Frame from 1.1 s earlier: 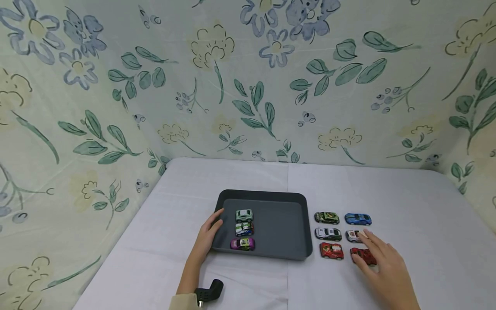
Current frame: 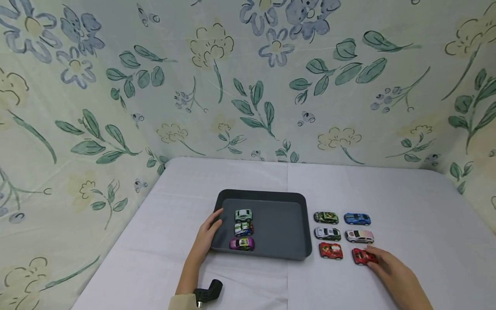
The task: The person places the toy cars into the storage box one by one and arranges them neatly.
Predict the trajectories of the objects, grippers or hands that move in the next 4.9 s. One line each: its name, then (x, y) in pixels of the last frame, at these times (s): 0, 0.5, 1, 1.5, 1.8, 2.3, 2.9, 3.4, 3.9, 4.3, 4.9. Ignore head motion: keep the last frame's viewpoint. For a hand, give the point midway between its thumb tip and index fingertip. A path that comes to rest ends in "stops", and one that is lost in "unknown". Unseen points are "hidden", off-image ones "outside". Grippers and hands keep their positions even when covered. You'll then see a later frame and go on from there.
red toy car with black markings: (364, 257) (366, 253) (359, 246) (327, 235) (309, 235) (282, 241) (275, 243) stops
right hand: (372, 259) (371, 255) (364, 248) (333, 240) (312, 240) (282, 244) (274, 243) (275, 246) (279, 246) (283, 243) (303, 242)

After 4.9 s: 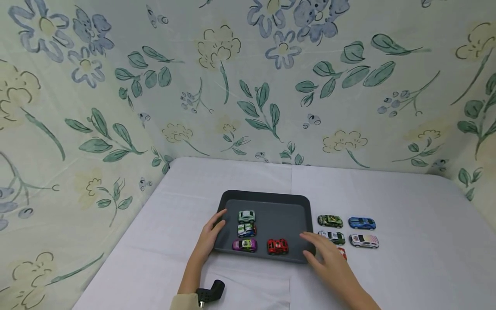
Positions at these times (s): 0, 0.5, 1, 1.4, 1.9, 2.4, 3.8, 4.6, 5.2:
white and pink toy car: (363, 240) (363, 240) (363, 240) (363, 240) (364, 241) (365, 239) (331, 226) (284, 230) (276, 232)
right hand: (307, 245) (335, 246) (355, 250) (365, 249) (370, 243) (372, 242) (338, 232) (288, 234) (278, 234)

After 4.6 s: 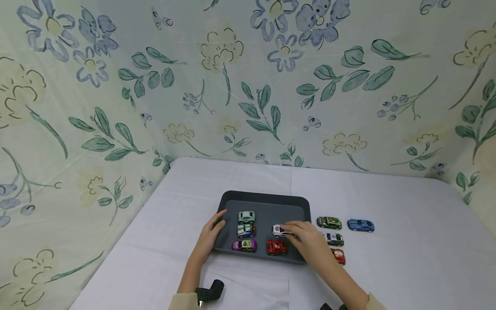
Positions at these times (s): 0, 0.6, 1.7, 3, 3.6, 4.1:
right hand: (288, 234) (278, 234) (289, 231) (361, 217) (369, 220) (365, 226)

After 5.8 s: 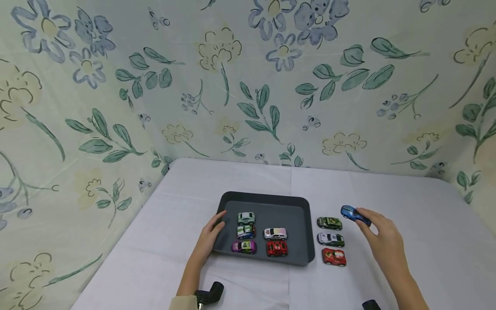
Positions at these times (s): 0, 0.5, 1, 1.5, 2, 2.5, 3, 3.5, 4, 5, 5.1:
blue toy car: (355, 215) (324, 218) (296, 219) (284, 222) (281, 219) (274, 217) stops
right hand: (363, 216) (329, 220) (302, 224) (288, 224) (285, 219) (277, 218) (281, 217) (292, 220) (318, 227) (336, 247) (336, 250)

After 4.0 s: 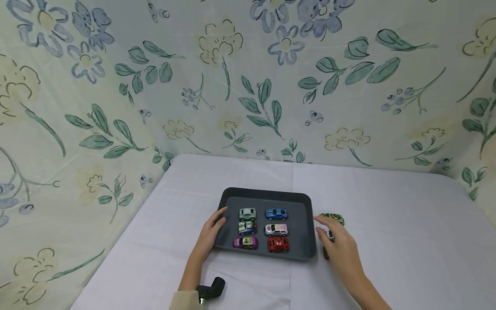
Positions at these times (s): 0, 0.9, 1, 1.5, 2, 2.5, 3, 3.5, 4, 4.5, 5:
red toy car with white and yellow graphics: (339, 252) (339, 252) (339, 252) (335, 252) (335, 251) (332, 242) (318, 236) (304, 241) (300, 243) stops
right hand: (320, 224) (339, 244) (338, 246) (336, 253) (337, 253) (334, 245) (318, 240) (306, 244) (300, 245) stops

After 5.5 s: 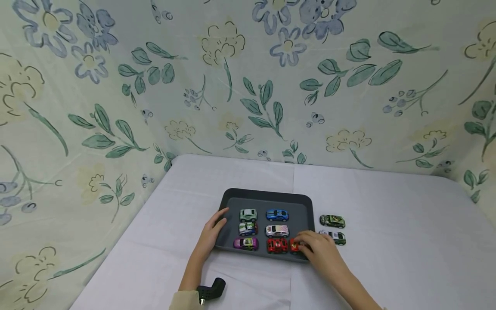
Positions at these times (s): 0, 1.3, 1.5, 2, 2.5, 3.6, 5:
white and black toy car: (333, 237) (333, 237) (333, 237) (334, 242) (336, 245) (307, 221) (299, 228)
right hand: (301, 246) (343, 246) (341, 246) (341, 246) (343, 248) (311, 223) (302, 229)

